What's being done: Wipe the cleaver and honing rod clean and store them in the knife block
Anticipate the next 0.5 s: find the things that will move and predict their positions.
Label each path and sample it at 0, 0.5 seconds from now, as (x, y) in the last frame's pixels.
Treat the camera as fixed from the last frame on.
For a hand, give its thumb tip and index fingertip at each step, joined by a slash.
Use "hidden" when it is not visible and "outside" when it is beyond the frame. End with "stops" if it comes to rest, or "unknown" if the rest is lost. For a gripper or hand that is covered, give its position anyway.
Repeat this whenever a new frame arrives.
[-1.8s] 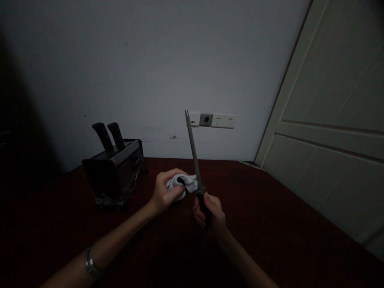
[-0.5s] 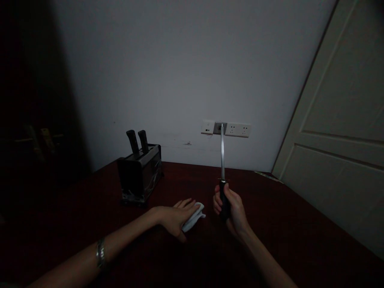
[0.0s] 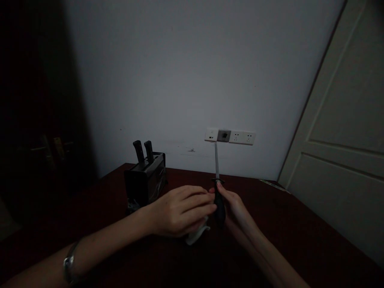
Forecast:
honing rod with black handle: (218, 181) (196, 173)
left hand: (201, 218)/(216, 209) (200, 201)/(211, 198)

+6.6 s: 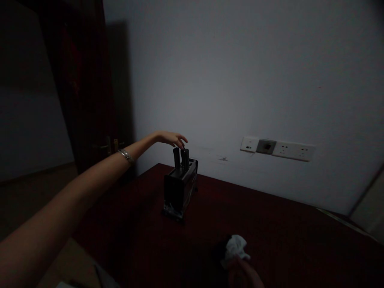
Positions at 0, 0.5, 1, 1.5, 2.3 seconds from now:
white and black cloth: (233, 250) (233, 250) (232, 255) (232, 257) (347, 276)
left hand: (181, 148)/(188, 144) (213, 143)/(222, 142) (241, 255)/(232, 240) (235, 258)/(235, 249) (333, 257)/(344, 259)

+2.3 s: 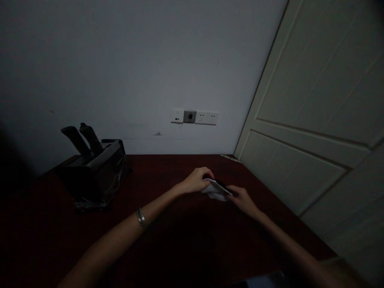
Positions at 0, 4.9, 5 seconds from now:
honing rod with black handle: (86, 134) hidden (238, 140)
white and black cloth: (217, 190) (262, 234) (262, 234)
black knife block with knives: (96, 175) hidden (236, 172)

